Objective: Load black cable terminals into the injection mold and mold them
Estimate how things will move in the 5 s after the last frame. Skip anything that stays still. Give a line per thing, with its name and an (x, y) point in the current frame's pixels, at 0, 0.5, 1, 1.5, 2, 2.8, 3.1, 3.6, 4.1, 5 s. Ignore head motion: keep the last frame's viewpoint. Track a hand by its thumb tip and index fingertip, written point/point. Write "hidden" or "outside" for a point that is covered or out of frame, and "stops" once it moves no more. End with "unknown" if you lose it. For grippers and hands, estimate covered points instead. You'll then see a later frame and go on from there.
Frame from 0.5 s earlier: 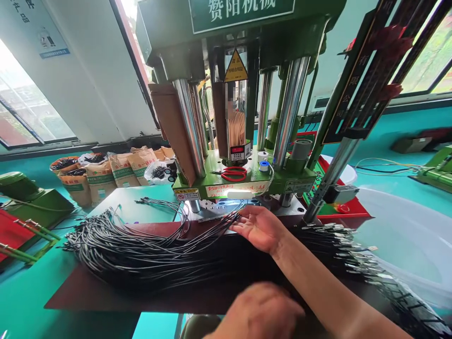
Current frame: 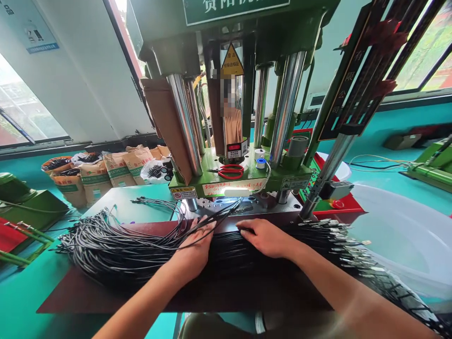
small bunch of loose black cables: (205, 223) (197, 214) stops
handful of black cables with metal terminals: hidden hidden (217, 234) (216, 239) (216, 237) (214, 238) (218, 233) (229, 235) (257, 320) (251, 324)
left hand: (206, 238)/(216, 223) (205, 243)/(212, 236) (199, 239)/(203, 235) (198, 248)/(199, 247) (198, 241)/(201, 240) (196, 245)/(199, 237) (198, 242)/(199, 233) (205, 252)/(206, 243) (316, 314)/(305, 311) (291, 261)/(294, 274)
right hand: (240, 230)/(232, 227) (237, 238)/(233, 238) (231, 232)/(232, 236) (231, 241)/(233, 242) (230, 238)/(231, 237) (227, 244)/(231, 240) (272, 226)/(269, 226) (319, 217)/(304, 218) (305, 247)/(294, 251) (289, 218)/(285, 226)

